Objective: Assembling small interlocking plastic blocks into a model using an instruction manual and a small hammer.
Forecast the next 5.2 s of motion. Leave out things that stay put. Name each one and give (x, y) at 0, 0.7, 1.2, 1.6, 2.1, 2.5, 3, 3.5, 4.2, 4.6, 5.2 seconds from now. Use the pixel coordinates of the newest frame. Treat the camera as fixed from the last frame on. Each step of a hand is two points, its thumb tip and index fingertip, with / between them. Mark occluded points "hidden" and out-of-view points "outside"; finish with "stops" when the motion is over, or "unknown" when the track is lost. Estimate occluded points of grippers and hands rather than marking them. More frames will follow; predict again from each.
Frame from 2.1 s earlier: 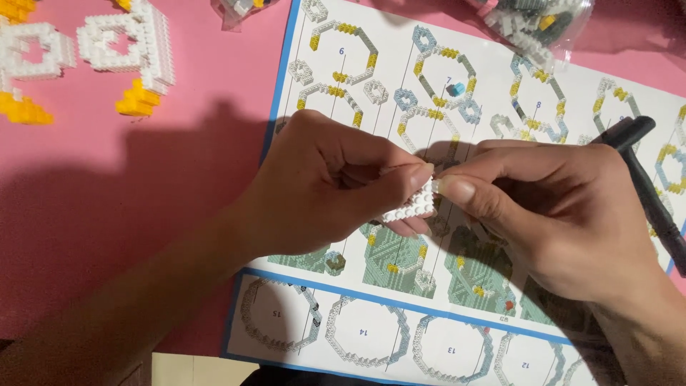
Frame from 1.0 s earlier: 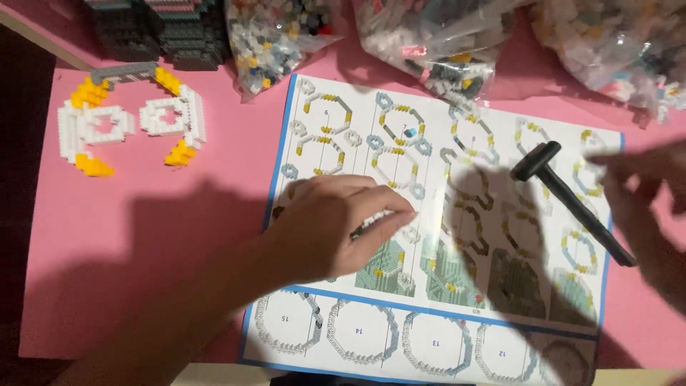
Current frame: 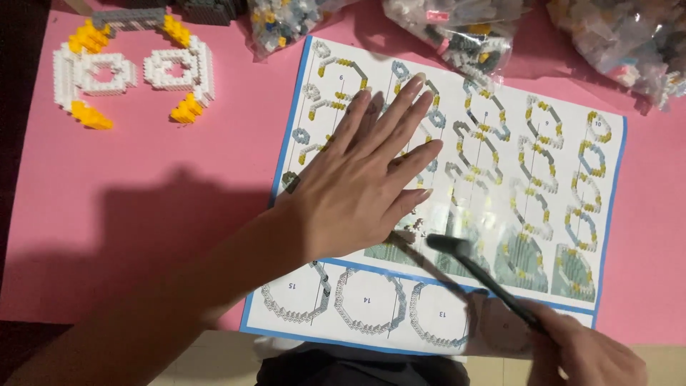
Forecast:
small white ring-shaped block assembly: (408, 228) (408, 228) (397, 193) (415, 181) (405, 260) (413, 261) (410, 250) (410, 248) (399, 260) (398, 318) (382, 339)
small black hammer: (488, 282) (574, 249) (599, 171) (574, 175) (567, 166) stops
left hand: (429, 194)/(443, 138) (434, 217)/(444, 148) (408, 214)/(409, 184) (424, 184)/(417, 165) (434, 245)/(441, 236) (439, 232)/(452, 222) (397, 254)/(426, 215) (397, 254)/(426, 217) (378, 253)/(405, 227) (401, 148)/(408, 150) (408, 147)/(405, 169)
right hand: (543, 316)/(533, 301) (600, 305)/(597, 284) (628, 224)/(626, 216) (605, 209)/(603, 201) (408, 302)/(422, 271) (413, 304)/(429, 292) (407, 296)/(422, 287) (415, 280)/(431, 283) (412, 281)/(423, 273) (449, 319)/(434, 339) (446, 335)/(443, 332)

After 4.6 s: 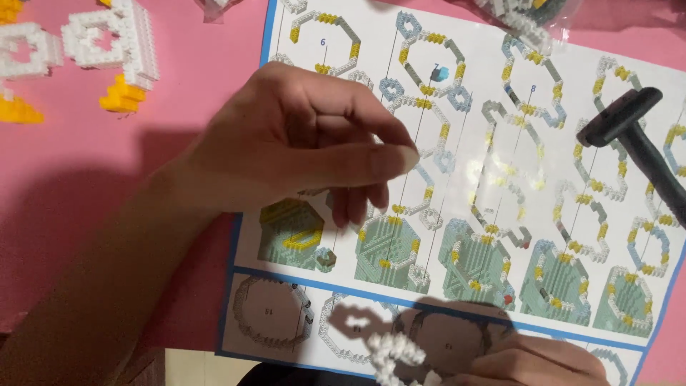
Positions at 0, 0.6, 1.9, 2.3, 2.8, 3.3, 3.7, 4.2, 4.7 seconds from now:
small white ring-shaped block assembly: (394, 359) (385, 347) (394, 342) (393, 338) (390, 337) (385, 335) (388, 334) (390, 332) (393, 332)
left hand: (394, 175)/(408, 170) (402, 179)/(403, 198) (378, 325)/(339, 344) (375, 318)/(333, 337) (371, 317)/(331, 334) (368, 321)/(332, 340) (369, 319)/(335, 339) (371, 316)/(334, 336) (371, 315)/(330, 334)
right hand: (454, 383)/outside (457, 352)/(453, 346) (413, 364)/(422, 352) (421, 371)/(418, 363) (412, 367)/(416, 352) (406, 368)/(411, 353) (408, 357)/(415, 353) (410, 353)/(417, 348) (420, 361)/(417, 350)

